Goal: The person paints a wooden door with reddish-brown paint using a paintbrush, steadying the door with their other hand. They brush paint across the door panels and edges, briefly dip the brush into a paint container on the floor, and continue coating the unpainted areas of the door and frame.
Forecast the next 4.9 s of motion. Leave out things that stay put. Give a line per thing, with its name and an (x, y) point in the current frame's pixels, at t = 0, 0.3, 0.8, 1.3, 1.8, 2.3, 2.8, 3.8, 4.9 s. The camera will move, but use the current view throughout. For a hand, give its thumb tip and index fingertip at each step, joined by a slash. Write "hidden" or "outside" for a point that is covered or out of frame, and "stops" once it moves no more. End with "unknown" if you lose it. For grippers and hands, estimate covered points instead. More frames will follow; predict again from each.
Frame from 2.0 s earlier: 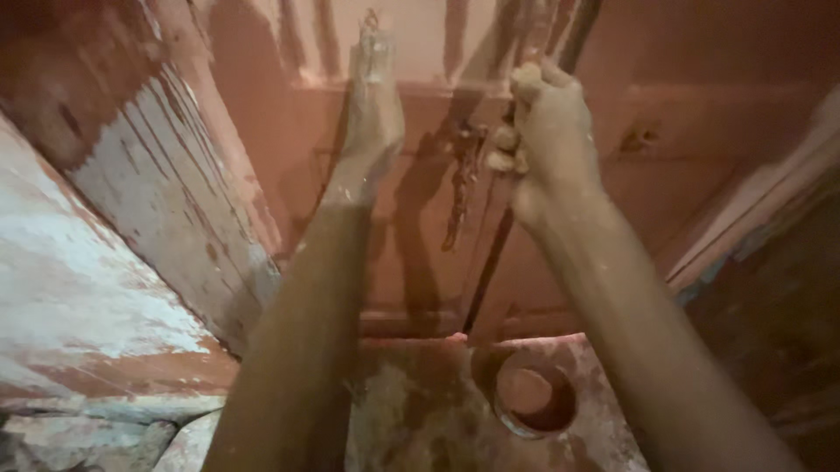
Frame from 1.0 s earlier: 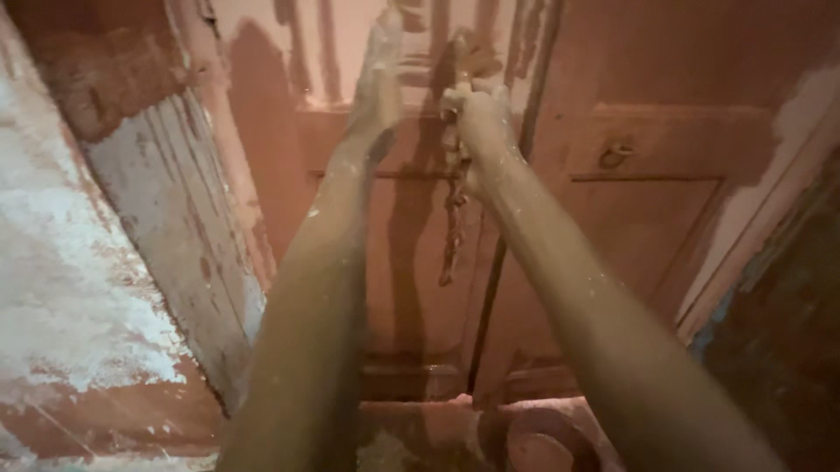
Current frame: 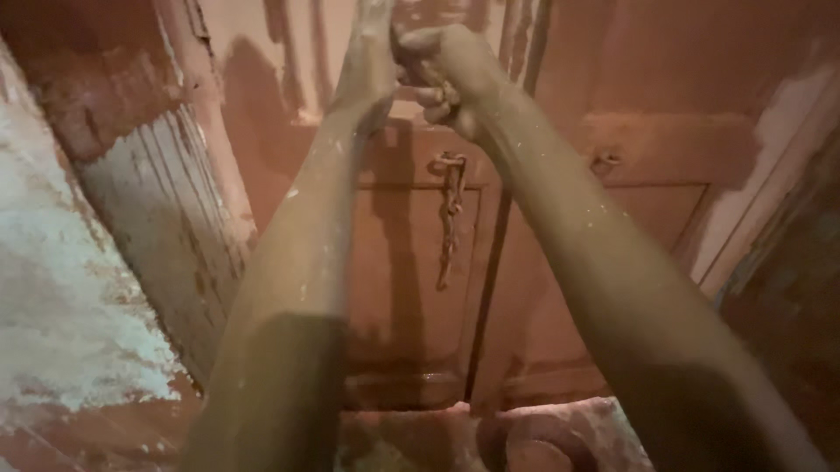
wooden-handled paintbrush: (417, 59) (456, 30) (395, 11) (481, 4) (395, 13) (434, 27) (495, 42) (472, 57) (446, 50)
left hand: outside outside outside outside outside (304, 0)/outside (311, 23)/outside (350, 64)/(349, 20) (366, 90)/(367, 23)
right hand: (408, 30)/(398, 48) (451, 30)/(444, 35) (417, 34)/(407, 39) (469, 10)/(464, 14) (418, 21)/(410, 38) (427, 47)/(418, 46) (477, 52)/(477, 58) (456, 91)/(483, 73) (441, 93)/(450, 68)

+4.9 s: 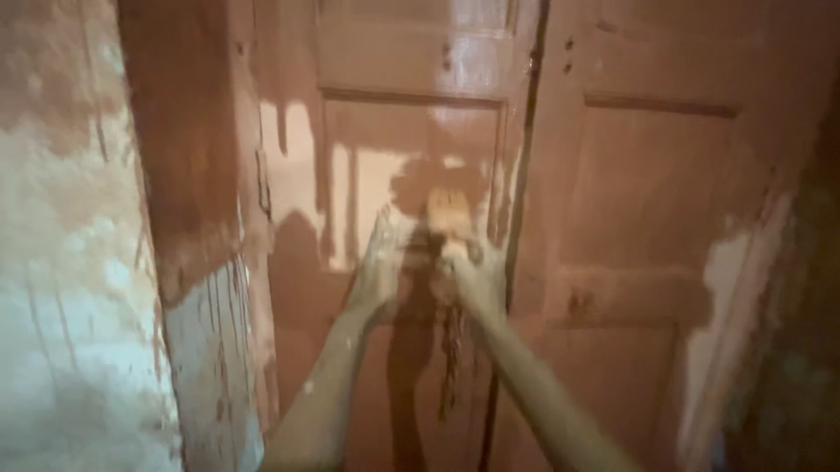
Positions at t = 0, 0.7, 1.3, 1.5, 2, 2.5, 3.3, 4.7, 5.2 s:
wooden-handled paintbrush: (450, 226) (457, 275) (468, 228) (468, 267) (472, 263) (458, 242) (483, 197) (505, 206) (497, 159)
left hand: (390, 253)/(392, 207) (412, 224)/(410, 193) (409, 238)/(397, 219) (408, 255)/(383, 237) (451, 272)/(411, 217) (454, 280)/(409, 226) (452, 290)/(408, 220) (501, 239)/(488, 222) (509, 170)/(499, 138)
right hand: (447, 256)/(453, 236) (457, 270)/(451, 273) (467, 239)/(459, 222) (466, 283)/(449, 268) (507, 281)/(478, 262) (457, 241)/(458, 229) (489, 226)/(475, 212) (526, 230)/(527, 172) (527, 252)/(529, 177)

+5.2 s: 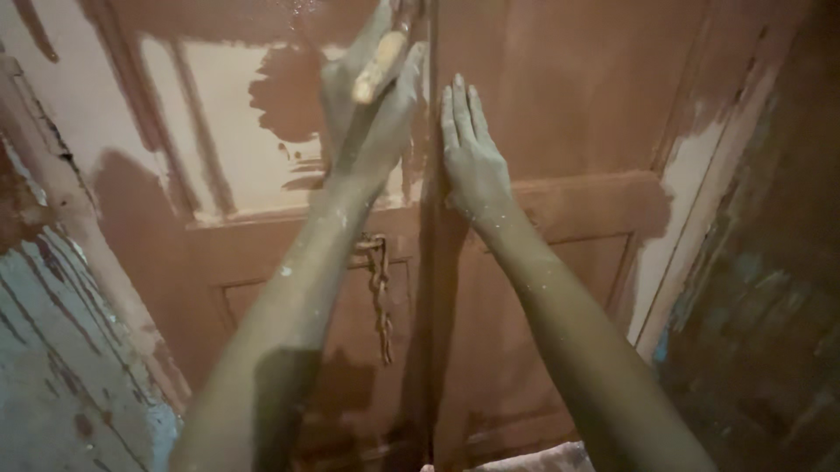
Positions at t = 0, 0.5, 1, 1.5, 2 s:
wooden-handled paintbrush: (391, 46) (389, 192) (357, 81) (384, 179) (353, 40)
left hand: (410, 64)/(390, 11) (414, 206)/(398, 215) (384, 71)/(355, 35) (404, 191)/(385, 190) (334, 13)/(385, 28)
right hand: (454, 175)/(445, 72) (465, 170)/(444, 77) (465, 175)/(446, 78) (466, 157)/(447, 74) (467, 166)/(447, 74)

